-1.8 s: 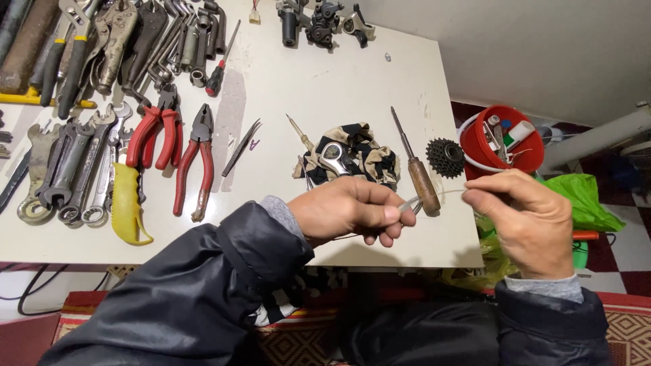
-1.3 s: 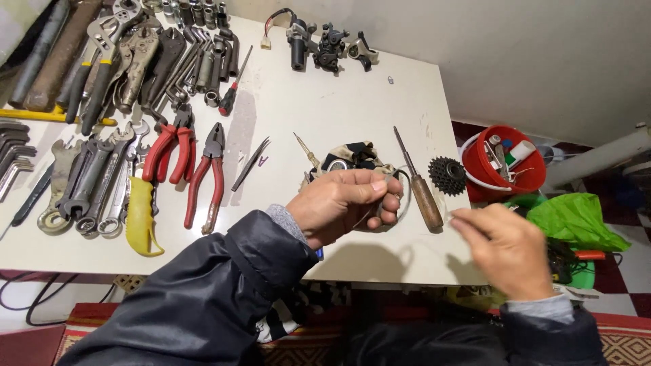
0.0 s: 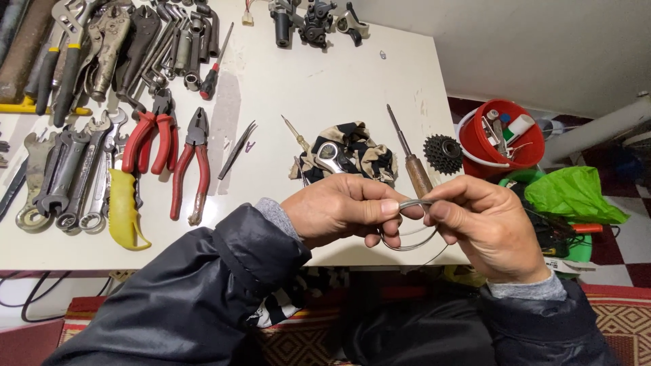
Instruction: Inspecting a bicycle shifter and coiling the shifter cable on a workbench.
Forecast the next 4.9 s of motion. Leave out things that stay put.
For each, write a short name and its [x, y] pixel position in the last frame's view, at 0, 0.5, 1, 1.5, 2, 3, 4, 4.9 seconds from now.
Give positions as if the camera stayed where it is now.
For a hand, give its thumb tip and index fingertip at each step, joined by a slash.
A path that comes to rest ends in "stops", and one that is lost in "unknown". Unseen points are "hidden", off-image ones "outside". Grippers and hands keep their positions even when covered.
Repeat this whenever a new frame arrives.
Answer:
thin steel shifter cable: [409, 224] [408, 215] [392, 184] [383, 182] [399, 205] [410, 208] [402, 214] [391, 187]
left hand: [395, 206]/[419, 215] [393, 199]/[404, 213] [376, 169]/[384, 181] [378, 175]/[388, 182] [390, 207]/[384, 226] [392, 192]/[413, 200] [387, 187]/[399, 195] [378, 173]/[387, 174]
right hand: [432, 206]/[426, 202] [423, 196]/[418, 194] [476, 180]/[475, 167] [389, 224]/[398, 236] [383, 221]/[404, 175] [435, 185]/[430, 188] [440, 174]/[427, 169] [387, 218]/[402, 158]

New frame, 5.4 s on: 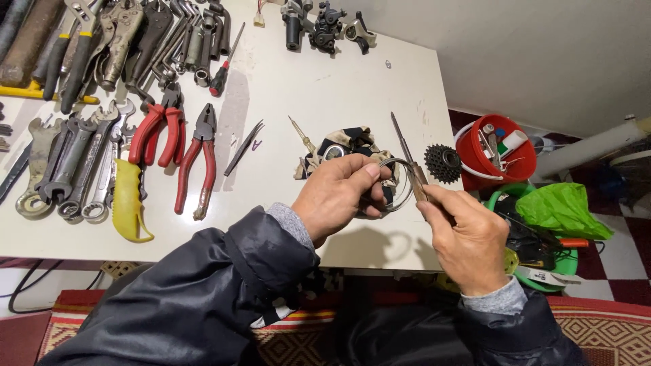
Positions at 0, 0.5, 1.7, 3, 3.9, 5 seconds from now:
thin steel shifter cable: [393, 186] [408, 190] [406, 187] [404, 190] [389, 196] [416, 210]
left hand: [376, 166]/[387, 175] [387, 172]/[401, 180] [386, 175]/[397, 179] [385, 188]/[380, 183] [381, 195]/[371, 177] [404, 214]/[403, 206]
right hand: [421, 200]/[420, 188] [431, 188]/[416, 171] [420, 195]/[436, 163] [428, 195]/[426, 185] [404, 210]/[411, 205] [428, 204]/[428, 195]

